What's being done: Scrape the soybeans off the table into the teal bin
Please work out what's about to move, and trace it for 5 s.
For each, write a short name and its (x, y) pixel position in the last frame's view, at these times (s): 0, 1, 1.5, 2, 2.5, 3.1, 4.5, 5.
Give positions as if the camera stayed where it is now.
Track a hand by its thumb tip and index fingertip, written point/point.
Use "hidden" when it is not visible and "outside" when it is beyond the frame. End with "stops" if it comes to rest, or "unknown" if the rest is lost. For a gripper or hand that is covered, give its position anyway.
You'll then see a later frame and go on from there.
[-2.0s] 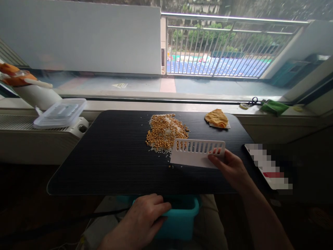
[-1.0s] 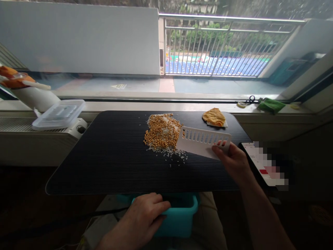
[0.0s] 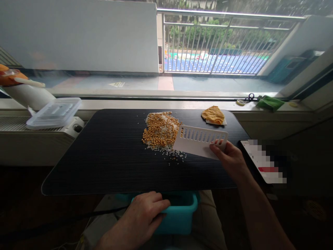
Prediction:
white slotted plastic scraper: (201, 142) (202, 158) (176, 161) (157, 163) (191, 157) (209, 141) (210, 147) (206, 146)
teal plastic bin: (166, 211) (164, 212) (146, 214) (136, 216) (143, 216) (176, 213) stops
left hand: (161, 215)/(168, 215) (160, 214)/(166, 214) (141, 217)/(151, 215) (127, 217)/(139, 212) (135, 221)/(148, 217) (168, 215)/(176, 217) (169, 214)/(177, 214) (169, 214)/(177, 214)
right hand: (210, 145)/(212, 146) (214, 159)/(213, 158) (188, 164)/(188, 162) (172, 164)/(173, 166) (203, 162)/(203, 161) (218, 145)/(220, 147) (220, 151)/(223, 152) (217, 150)/(219, 150)

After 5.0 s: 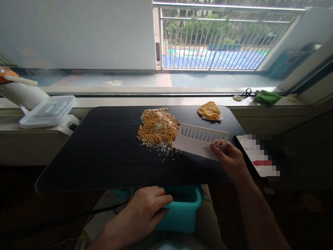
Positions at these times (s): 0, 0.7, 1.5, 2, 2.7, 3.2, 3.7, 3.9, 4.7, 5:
white slotted plastic scraper: (201, 142) (205, 167) (203, 136) (200, 137) (201, 139) (200, 140) (208, 149) (203, 144) (196, 144) (195, 148)
teal plastic bin: (170, 208) (169, 208) (159, 209) (163, 208) (165, 207) (165, 207) (165, 206) (165, 206) (163, 207) (158, 207)
left hand: (163, 209)/(171, 209) (163, 209)/(170, 208) (154, 211)/(161, 212) (157, 210)/(163, 213) (160, 210)/(165, 211) (159, 209)/(164, 211) (160, 209)/(166, 211) (160, 208)/(166, 210) (157, 210)/(165, 208) (154, 209)/(161, 209)
right hand: (211, 145)/(213, 145) (219, 167)/(216, 165) (211, 141)/(213, 141) (209, 141)/(211, 143) (210, 142)/(213, 144) (210, 143)/(212, 144) (217, 150)/(219, 151) (213, 147)/(215, 148) (206, 146)/(207, 146) (206, 151)/(207, 151)

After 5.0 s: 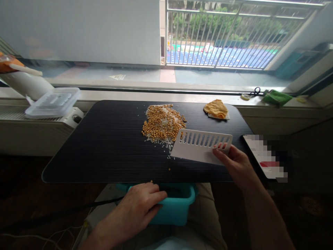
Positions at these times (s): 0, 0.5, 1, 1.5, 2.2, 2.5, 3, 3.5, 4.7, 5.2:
white slotted plastic scraper: (202, 146) (175, 156) (204, 139) (210, 134) (210, 137) (204, 135) (209, 141) (211, 143) (208, 141) (206, 142)
teal plastic bin: (162, 202) (136, 202) (145, 203) (171, 203) stops
left hand: (158, 204)/(165, 204) (131, 205)/(141, 203) (139, 206)/(148, 207) (164, 204)/(173, 206) (165, 203)/(172, 203) stops
right hand: (213, 149)/(214, 150) (187, 159)/(187, 161) (215, 143)/(216, 144) (220, 137)/(222, 139) (220, 139)/(221, 140) (216, 138)/(217, 139) (221, 143)/(221, 144) (223, 145)/(223, 145) (219, 143)/(220, 144) (218, 145)/(219, 145)

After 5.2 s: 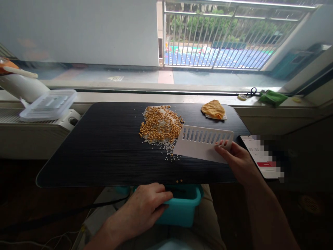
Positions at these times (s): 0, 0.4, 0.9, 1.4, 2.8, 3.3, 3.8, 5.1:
white slotted plastic scraper: (204, 143) (211, 153) (208, 169) (202, 145) (203, 139) (196, 133) (202, 139) (206, 144)
teal plastic bin: (170, 203) (168, 203) (168, 203) (168, 203) (165, 200) (163, 199) (164, 202) (165, 205)
left hand: (163, 204)/(170, 205) (163, 203)/(171, 203) (163, 205)/(171, 203) (163, 204)/(171, 202) (157, 208)/(162, 206) (154, 205)/(164, 203) (157, 204)/(166, 203) (159, 205)/(166, 205)
right hand: (215, 146)/(216, 146) (224, 155)/(224, 154) (223, 166)/(219, 164) (214, 148)/(215, 148) (212, 142)/(214, 143) (206, 135)/(205, 137) (213, 141)/(212, 142) (218, 146)/(217, 147)

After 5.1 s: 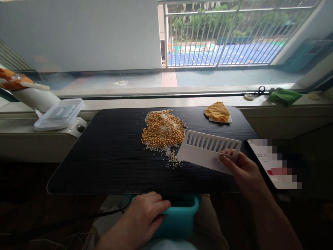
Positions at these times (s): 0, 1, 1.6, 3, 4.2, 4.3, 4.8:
white slotted plastic scraper: (209, 151) (302, 201) (248, 163) (204, 115) (228, 140) (232, 142) (221, 150)
teal plastic bin: (167, 215) (230, 218) (222, 219) (183, 216) (194, 215) stops
left hand: (161, 214)/(168, 215) (219, 219)/(221, 220) (214, 220)/(219, 221) (178, 220)/(186, 222) (189, 219)/(196, 221) stops
right hand: (221, 155)/(221, 154) (316, 208)/(320, 206) (265, 172)/(266, 170) (212, 117)/(213, 116) (243, 143)/(243, 142) (245, 144)/(246, 143) (236, 152)/(234, 152)

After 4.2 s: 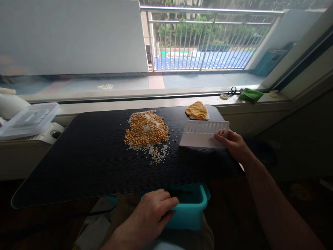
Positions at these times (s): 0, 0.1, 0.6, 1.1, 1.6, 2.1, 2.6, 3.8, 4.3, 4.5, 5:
white slotted plastic scraper: (205, 134) (207, 135) (199, 143) (212, 136) (199, 130) (190, 151) (192, 147) (181, 145) (178, 149) (181, 148) (174, 164)
teal plastic bin: (176, 206) (177, 206) (175, 206) (172, 206) (171, 206) (165, 209) (153, 211) (153, 210) (149, 211) stops
left hand: (172, 211)/(178, 211) (172, 210)/(178, 211) (171, 210)/(176, 211) (169, 208)/(175, 208) (166, 210)/(172, 211) (160, 213)/(167, 212) (149, 215)/(154, 216) (148, 214)/(156, 213) (144, 216)/(152, 214) stops
right hand: (216, 135)/(217, 135) (217, 136)/(219, 136) (210, 143)/(210, 144) (221, 140)/(224, 140) (207, 131)/(210, 132) (201, 152)/(201, 151) (201, 151)/(203, 150) (190, 145)/(192, 146) (188, 150)/(190, 150) (189, 150)/(192, 150) (187, 164)/(187, 163)

